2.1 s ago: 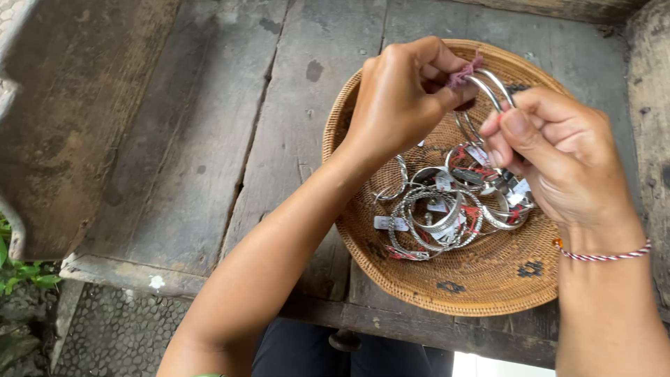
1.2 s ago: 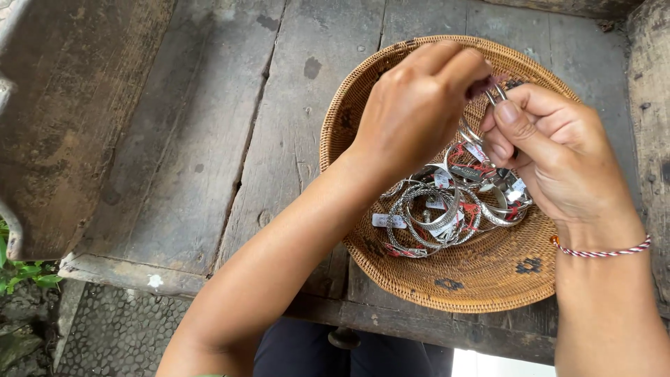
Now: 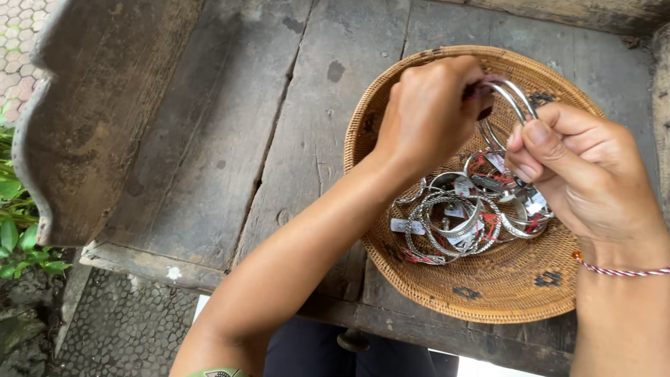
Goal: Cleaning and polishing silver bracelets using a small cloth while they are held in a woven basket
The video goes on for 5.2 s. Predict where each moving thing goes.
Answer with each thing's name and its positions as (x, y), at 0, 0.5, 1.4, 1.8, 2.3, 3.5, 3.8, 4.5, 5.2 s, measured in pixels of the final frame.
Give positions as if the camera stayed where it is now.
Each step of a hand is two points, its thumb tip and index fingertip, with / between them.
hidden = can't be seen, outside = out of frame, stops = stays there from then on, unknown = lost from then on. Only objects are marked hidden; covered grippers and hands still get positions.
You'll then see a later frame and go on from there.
small purple polishing cloth: (484, 90) (517, 85) (511, 79) (494, 80) (483, 77) (472, 68) (553, 110) (539, 101) (526, 93)
smooth double-band silver cuff: (507, 110) (522, 113) (521, 108) (505, 107) (506, 112) (546, 115) (543, 138) (548, 142) (530, 126)
left hand: (482, 90)/(470, 94) (520, 86)/(505, 86) (494, 88)/(504, 78) (478, 90)/(486, 77) (488, 78)/(486, 72) (473, 69)/(487, 58) (527, 118)/(573, 96) (536, 129)/(555, 92) (482, 122)/(534, 83)
right hand: (531, 131)/(515, 144) (534, 125)/(522, 143) (531, 128)/(518, 142) (516, 133)/(508, 147) (531, 112)/(519, 109) (559, 120)/(544, 134) (555, 116)/(539, 145) (557, 112)/(540, 143) (549, 120)/(534, 149)

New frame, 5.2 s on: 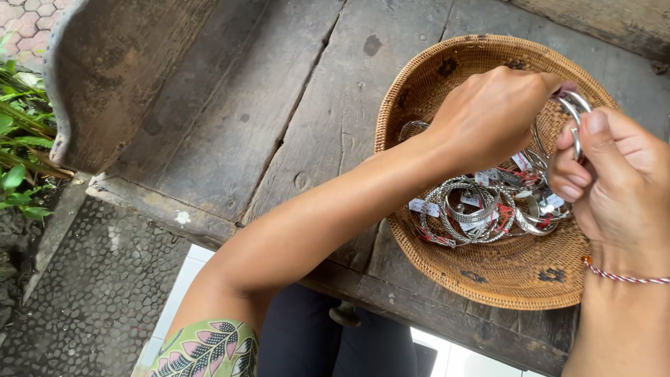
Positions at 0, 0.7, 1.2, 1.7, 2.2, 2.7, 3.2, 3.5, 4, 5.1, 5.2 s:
small purple polishing cloth: (562, 90) (571, 88) (547, 100) (589, 105) (554, 96) (565, 91) (553, 95) (546, 98) (556, 99) (538, 57) (515, 57)
smooth double-band silver cuff: (565, 119) (573, 120) (571, 121) (577, 134) (570, 118) (583, 117) (570, 133) (567, 120) (572, 120) (536, 85) (506, 87)
left hand: (513, 113)/(571, 81) (540, 101)/(572, 80) (509, 115)/(539, 99) (560, 122)/(603, 87) (524, 104)/(541, 104) (535, 101)/(572, 78) (546, 121)/(601, 97) (532, 102)/(556, 86) (544, 100)/(580, 76) (501, 77)/(556, 40) (485, 59)/(532, 35)
right hand: (589, 114)/(564, 144) (593, 112)/(572, 142) (608, 115)/(577, 145) (606, 109)/(571, 142) (601, 112)/(570, 138) (614, 111)/(578, 141) (594, 112)/(562, 141) (600, 110)/(565, 142) (607, 112)/(567, 142) (639, 98)/(632, 91) (640, 104)/(626, 101)

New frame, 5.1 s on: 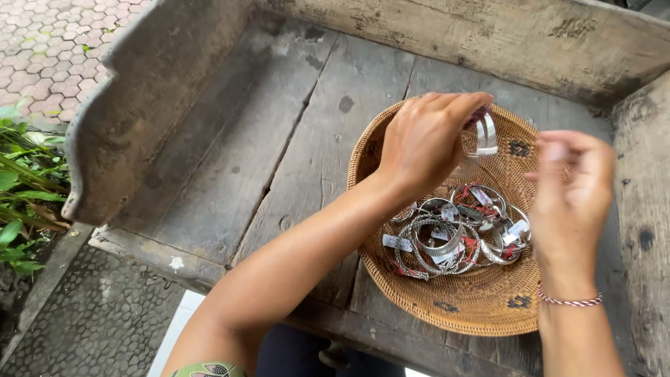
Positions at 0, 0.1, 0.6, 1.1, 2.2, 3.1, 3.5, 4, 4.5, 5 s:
small purple polishing cloth: (476, 113) (460, 112) (472, 118) (484, 124) (487, 108) (494, 119) (490, 109) (494, 127) (512, 140) (494, 151)
smooth double-band silver cuff: (479, 134) (458, 136) (438, 187) hidden hidden (437, 193) (437, 193) hidden hidden hidden
textured silver bangle with pale stone: (478, 204) (478, 204) (478, 204) (479, 205) (507, 137) (515, 147) (513, 137) (515, 154) (523, 173) (514, 170)
left hand: (450, 129)/(487, 100) (436, 115)/(471, 95) (436, 153)/(453, 156) (460, 129)/(489, 105) (458, 127)/(492, 101) (463, 137)/(497, 109) (463, 127)/(493, 102) (483, 134)/(491, 128) (496, 141)/(529, 130) (474, 159)/(501, 133)
right hand: (555, 143)/(552, 138) (563, 147)/(553, 145) (485, 196)/(487, 179) (484, 187)/(493, 182) (470, 193)/(474, 152) (493, 174)/(517, 136) (490, 180)/(512, 138) (527, 164)/(509, 163) (534, 167)/(502, 178) (536, 167)/(523, 184)

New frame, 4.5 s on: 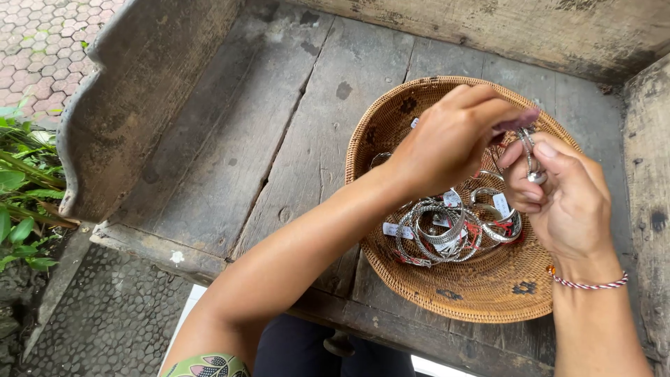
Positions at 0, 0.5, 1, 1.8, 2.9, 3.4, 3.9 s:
small purple polishing cloth: (517, 120) (498, 133) (511, 129) (528, 127) (490, 92) (519, 114) (518, 122)
textured silver bangle with pale stone: (527, 155) (522, 152) (524, 158) (527, 162) (514, 161) (528, 161) (523, 161)
left hand: (500, 123)/(535, 109) (477, 142)/(506, 114) (490, 139)/(521, 116) (486, 140)/(525, 123) (481, 115)/(488, 102) (481, 145)/(509, 128) (514, 141)/(528, 120)
right hand: (540, 148)/(506, 161) (542, 148)/(528, 167) (534, 152)/(521, 172) (536, 148)/(521, 170) (531, 153)/(522, 176) (539, 151)/(530, 174) (535, 151)/(521, 174)

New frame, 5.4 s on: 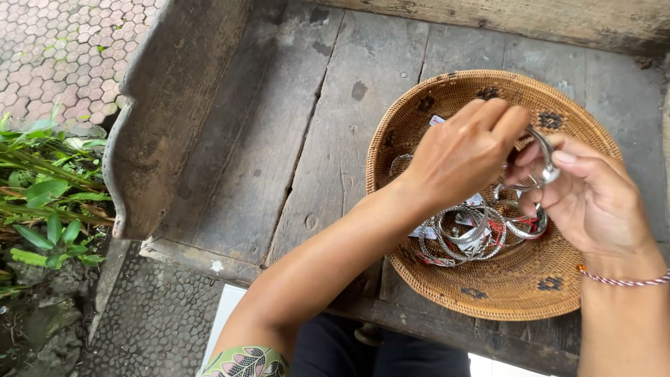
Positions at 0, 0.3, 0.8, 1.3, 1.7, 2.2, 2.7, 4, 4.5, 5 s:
small purple polishing cloth: (511, 155) (506, 150) (498, 143) (537, 109) (546, 122) (558, 122) (534, 123) (519, 139) (517, 143) (506, 133)
left hand: (508, 132)/(509, 131) (515, 138)/(505, 123) (494, 144)/(504, 128) (513, 130)/(540, 107) (508, 131)/(531, 120) (520, 149)/(544, 137) (480, 135)/(515, 122) (532, 150)/(549, 125) (532, 159)/(554, 131) (533, 144)/(540, 117)
right hand: (558, 156)/(527, 159) (553, 166)/(541, 159) (530, 173)/(512, 174) (548, 170)/(532, 177) (522, 177)/(511, 171) (527, 175)/(524, 176) (529, 179)/(518, 183) (543, 164)/(535, 175) (539, 169)/(536, 179) (553, 174)/(536, 153)

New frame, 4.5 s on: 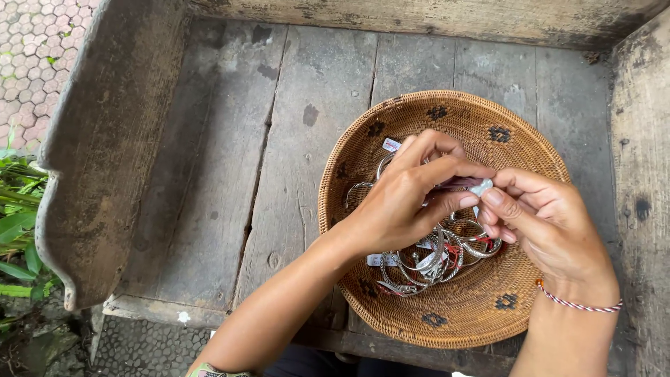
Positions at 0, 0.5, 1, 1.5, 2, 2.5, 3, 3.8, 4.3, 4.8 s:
small purple polishing cloth: (459, 183) (446, 175) (445, 157) (447, 173) (447, 170) (468, 186) (445, 156) (466, 193) stops
textured silver bangle with pale stone: (477, 193) (473, 183) (499, 180) (482, 198) (485, 194) (492, 202) (471, 180) (497, 200) (497, 202) (504, 203)
left hand: (474, 200)/(492, 171) (471, 188)/(478, 157) (453, 160)/(451, 147) (461, 176)/(455, 171) (464, 173)/(463, 169) (482, 196)/(489, 183) (463, 164)/(469, 149) (466, 209)/(468, 214) (479, 219)/(488, 214) (467, 204)/(481, 202)
right hand: (486, 198)/(485, 206) (499, 203)/(485, 178) (506, 183)/(489, 174) (454, 201)/(497, 222) (455, 195)/(487, 209) (459, 199)/(484, 205) (490, 172)/(488, 147) (479, 179)/(477, 157) (490, 172)/(487, 163) (492, 175)/(489, 164)

